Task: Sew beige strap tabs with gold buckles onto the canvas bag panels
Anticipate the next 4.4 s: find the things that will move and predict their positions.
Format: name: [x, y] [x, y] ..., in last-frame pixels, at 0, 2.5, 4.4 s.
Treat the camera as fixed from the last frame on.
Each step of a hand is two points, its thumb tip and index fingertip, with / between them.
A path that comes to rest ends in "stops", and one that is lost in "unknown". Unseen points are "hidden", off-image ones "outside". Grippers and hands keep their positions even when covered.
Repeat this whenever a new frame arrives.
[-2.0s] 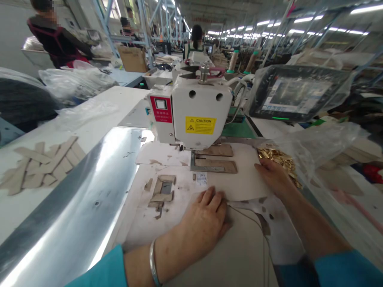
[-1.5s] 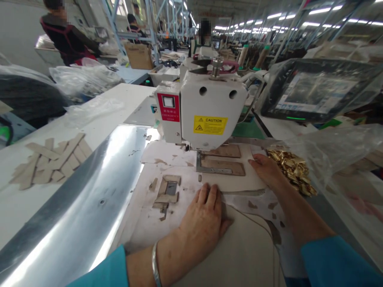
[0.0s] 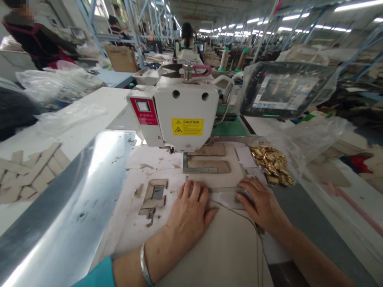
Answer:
left hand: [214, 209]/[207, 189] [146, 170]/[150, 162] [219, 177]/[208, 158]
right hand: [240, 195]/[236, 188] [250, 162]/[253, 163] [217, 159]/[226, 160]

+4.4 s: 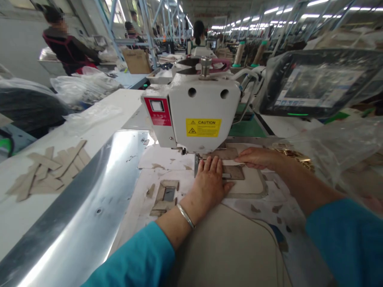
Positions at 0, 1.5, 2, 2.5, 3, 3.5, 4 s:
beige strap tab: [230, 163] [228, 162] [229, 162] [230, 163] [222, 162] stops
left hand: [233, 182]/[221, 160] [232, 182]/[221, 160] [231, 181]/[222, 161] [231, 181]/[222, 161] [235, 181]/[235, 165] [218, 182]/[212, 166] [218, 180]/[214, 171]

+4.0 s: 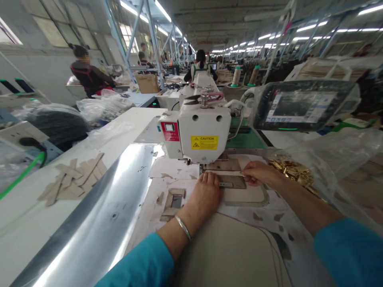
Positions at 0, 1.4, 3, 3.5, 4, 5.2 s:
beige canvas bag panel: [237, 183] [209, 178] [246, 169] hidden hidden hidden
beige canvas bag panel: [230, 257] [230, 257] [230, 257] [247, 255] [256, 254] [258, 183]
beige strap tab: [224, 172] [199, 167] hidden hidden hidden hidden
left hand: [220, 189]/[216, 179] [194, 184]/[191, 177] [216, 250]/[217, 219] [213, 240]/[222, 234] [227, 232]/[228, 237] [237, 240]/[237, 210]
right hand: [241, 173]/[243, 172] [214, 169]/[215, 169] [252, 162]/[255, 162] unknown

